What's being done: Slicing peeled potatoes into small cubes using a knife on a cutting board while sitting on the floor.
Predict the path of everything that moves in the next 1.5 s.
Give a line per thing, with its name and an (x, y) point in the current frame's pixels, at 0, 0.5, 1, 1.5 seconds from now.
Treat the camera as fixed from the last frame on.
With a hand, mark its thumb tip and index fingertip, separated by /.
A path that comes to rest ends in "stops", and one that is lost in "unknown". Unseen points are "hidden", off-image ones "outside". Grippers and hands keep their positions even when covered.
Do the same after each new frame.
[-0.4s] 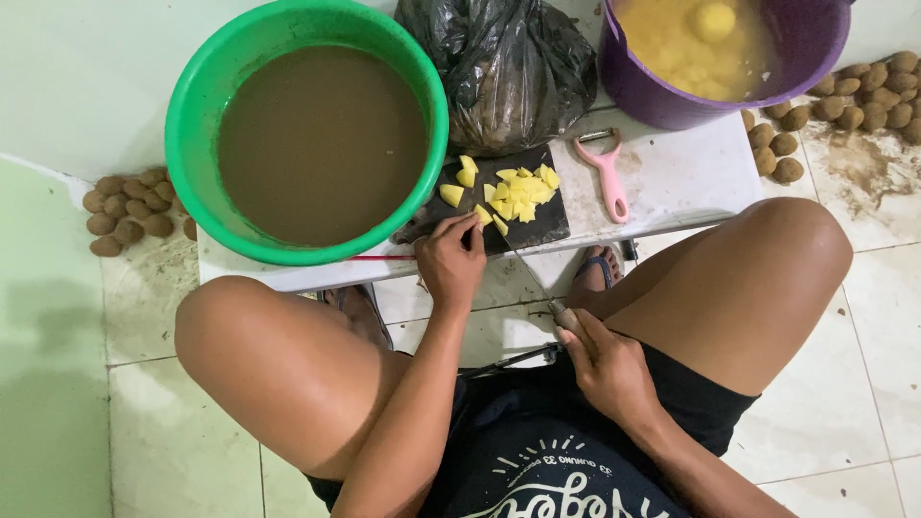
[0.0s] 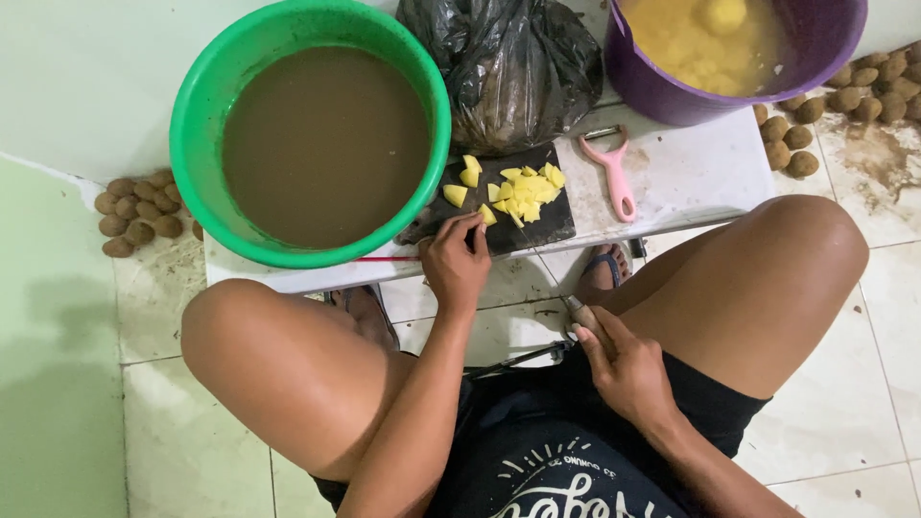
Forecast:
kitchen knife: (557, 282) (534, 280) (527, 275) (521, 270)
right hand: (581, 334)/(591, 313) (558, 325)/(565, 298) (546, 323)/(559, 295) (536, 314)/(547, 290)

